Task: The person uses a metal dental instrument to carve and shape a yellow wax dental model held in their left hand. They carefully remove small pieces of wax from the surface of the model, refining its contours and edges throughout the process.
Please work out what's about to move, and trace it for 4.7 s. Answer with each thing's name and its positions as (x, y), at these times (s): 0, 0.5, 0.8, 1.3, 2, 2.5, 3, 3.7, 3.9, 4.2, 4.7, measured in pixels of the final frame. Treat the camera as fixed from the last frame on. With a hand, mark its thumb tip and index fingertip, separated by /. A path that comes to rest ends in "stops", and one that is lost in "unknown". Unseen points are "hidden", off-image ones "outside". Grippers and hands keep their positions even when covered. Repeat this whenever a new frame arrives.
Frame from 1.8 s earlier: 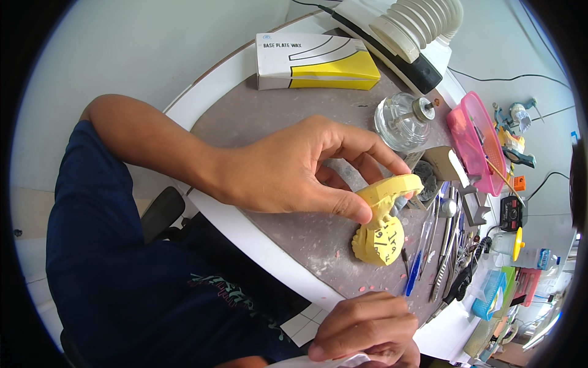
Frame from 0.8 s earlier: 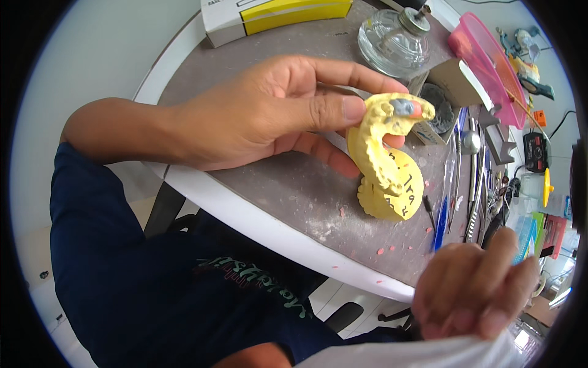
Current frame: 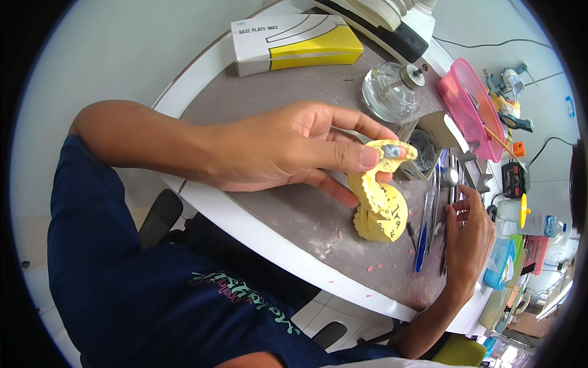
yellow dental arch model with gray and pink wax: (375, 169) (384, 180) (384, 178) (386, 187) (387, 193) (387, 193) (389, 194) (387, 194) (389, 202) stops
metal carving knife: hidden (507, 233) (463, 265) (417, 255) (414, 255) (414, 254) (416, 256) (413, 257) (429, 260) (428, 258) (425, 255)
left hand: (387, 160)/(399, 147) (388, 146)/(408, 157) (383, 173)/(404, 159) (381, 200)/(408, 167) (379, 212)/(407, 172) (379, 212)/(408, 172) (378, 214)/(409, 174) (377, 213)/(409, 174) (378, 213)/(412, 177) (384, 208)/(415, 177) (383, 208)/(414, 177)
right hand: (455, 212)/(464, 193) (505, 218)/(507, 223) (464, 243)/(484, 234) (400, 238)/(431, 223) (400, 225)/(422, 221) (400, 226)/(419, 219) (402, 232)/(422, 225) (401, 231)/(423, 220) (417, 247)/(437, 233) (417, 246)/(432, 235) (416, 245)/(429, 236)

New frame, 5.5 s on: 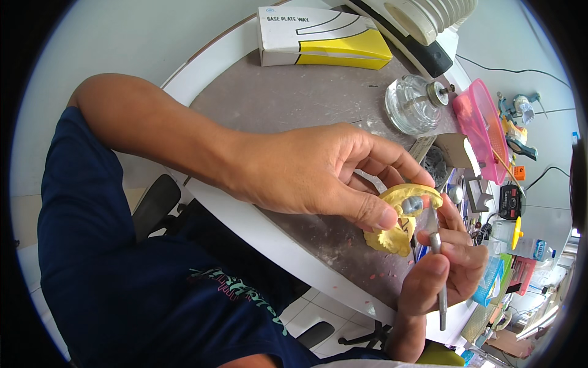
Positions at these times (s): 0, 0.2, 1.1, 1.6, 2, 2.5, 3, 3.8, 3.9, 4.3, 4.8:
yellow dental arch model with gray and pink wax: (401, 201) (401, 205) (387, 212) (400, 196) (403, 189) stops
metal carving knife: (439, 267) (444, 263) (468, 247) (458, 233) (439, 278) (424, 274) (425, 277) (437, 272) stops
left hand: (398, 225)/(424, 188) (396, 226)/(419, 188) (393, 216)/(410, 196) (396, 218)/(417, 186) (394, 227)/(431, 180) (389, 228)/(431, 179) (395, 229)/(431, 182) (383, 227)/(430, 178) stops
right hand: (441, 265)/(445, 246) (440, 257)/(454, 237) (473, 201)/(477, 198) (463, 194)/(473, 183) (425, 252)/(454, 237) (414, 250)/(430, 241) (416, 249)/(432, 241) (433, 268)/(446, 249) (431, 270)/(445, 250) (427, 254)/(443, 248) (430, 258)/(443, 246)

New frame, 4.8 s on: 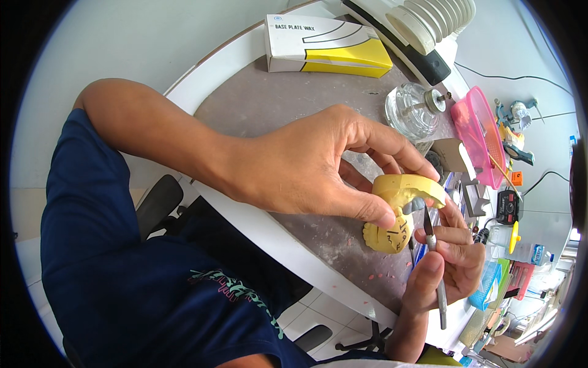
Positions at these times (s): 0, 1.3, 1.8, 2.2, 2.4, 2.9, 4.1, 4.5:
yellow dental arch model with gray and pink wax: (402, 190) (401, 178) (402, 191) (403, 191) (401, 190) (396, 192) (404, 207) (405, 199)
metal carving knife: (436, 267) (451, 254) (420, 274) (420, 273) (420, 272) (442, 276) (460, 238) (467, 249)
left hand: (385, 227)/(431, 178) (389, 210)/(423, 162) (382, 224)/(426, 177) (382, 226)/(428, 178) (381, 226)/(426, 177) (381, 232)/(422, 179) (431, 192)/(420, 173) (425, 180)/(424, 175)
right hand: (428, 255)/(440, 245) (480, 264)/(466, 200) (409, 254)/(430, 247) (411, 251)/(428, 247) (410, 249)/(425, 243) (422, 243)/(449, 224) (457, 209)/(451, 213) (466, 225)/(464, 216)

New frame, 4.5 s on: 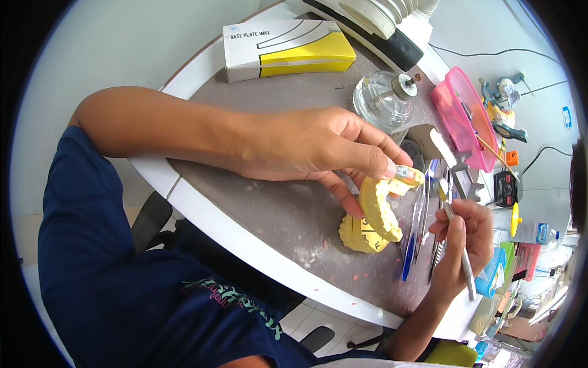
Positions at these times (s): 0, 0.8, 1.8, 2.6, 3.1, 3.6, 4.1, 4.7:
yellow dental arch model with gray and pink wax: (380, 195) (421, 216) (406, 166) (408, 166) (410, 165) (418, 173) stops
metal carving knife: (459, 242) (470, 245) (406, 268) (404, 268) (403, 267) (412, 269) stops
left hand: (396, 173)/(403, 167) (409, 197)/(407, 196) (387, 214)/(406, 152) (389, 214)/(408, 151) (386, 211)/(414, 147) (383, 208)/(431, 151) stops
right hand: (456, 215)/(454, 206) (445, 208)/(471, 191) (398, 246)/(410, 238) (394, 247)/(406, 234) (396, 243)/(404, 237) (398, 250)/(408, 241) (395, 249)/(413, 241) (394, 250)/(411, 242)

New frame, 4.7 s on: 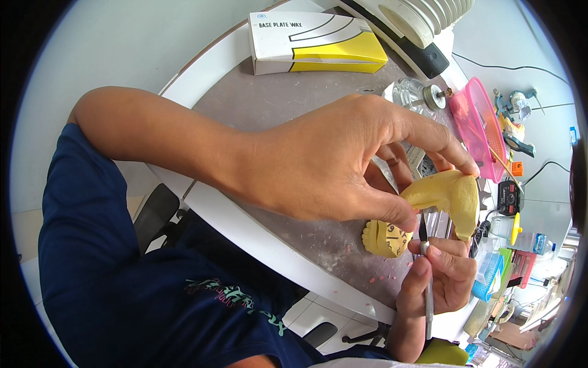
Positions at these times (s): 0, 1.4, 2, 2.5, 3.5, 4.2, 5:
yellow dental arch model with gray and pink wax: (449, 193) (451, 189) (448, 184) (451, 178) (437, 175) (436, 174) (425, 165)
metal carving knife: (428, 276) (421, 279) (420, 273) (435, 281) (417, 284) (417, 278) (472, 287)
left hand: (415, 219)/(461, 173) (415, 226)/(467, 172) (415, 220)/(465, 166) (413, 221)/(459, 156) (420, 229)/(440, 154) (416, 227)/(440, 148) (434, 201)/(430, 170)
right hand: (414, 256)/(430, 249) (412, 253)/(428, 246) (409, 246)/(427, 237) (429, 265)/(448, 251) (405, 250)/(428, 260) (404, 241)/(426, 251) (485, 335)/(492, 243)

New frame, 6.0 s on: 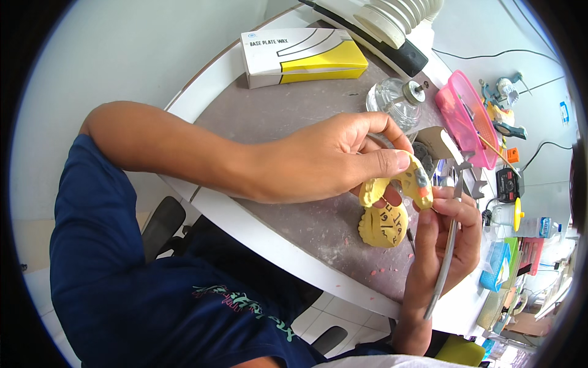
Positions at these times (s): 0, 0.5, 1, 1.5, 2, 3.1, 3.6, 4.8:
yellow dental arch model with gray and pink wax: (402, 178) (409, 177) (414, 179) (414, 182) (418, 187) stops
metal carving knife: (449, 248) (459, 268) (443, 270) (437, 272) stops
left hand: (410, 162)/(409, 165) (405, 211)/(431, 165) (402, 214)/(434, 168) (403, 215)/(437, 173) (403, 221)/(439, 176) (395, 222)/(441, 175) (398, 222)/(443, 176) (395, 229)/(440, 178)
right hand: (420, 212)/(436, 201) (475, 270)/(477, 215) (427, 270)/(452, 249) (421, 248)/(444, 246) (413, 246)/(439, 245) (422, 254)/(442, 244) (423, 252)/(439, 241) (420, 246)/(441, 244)

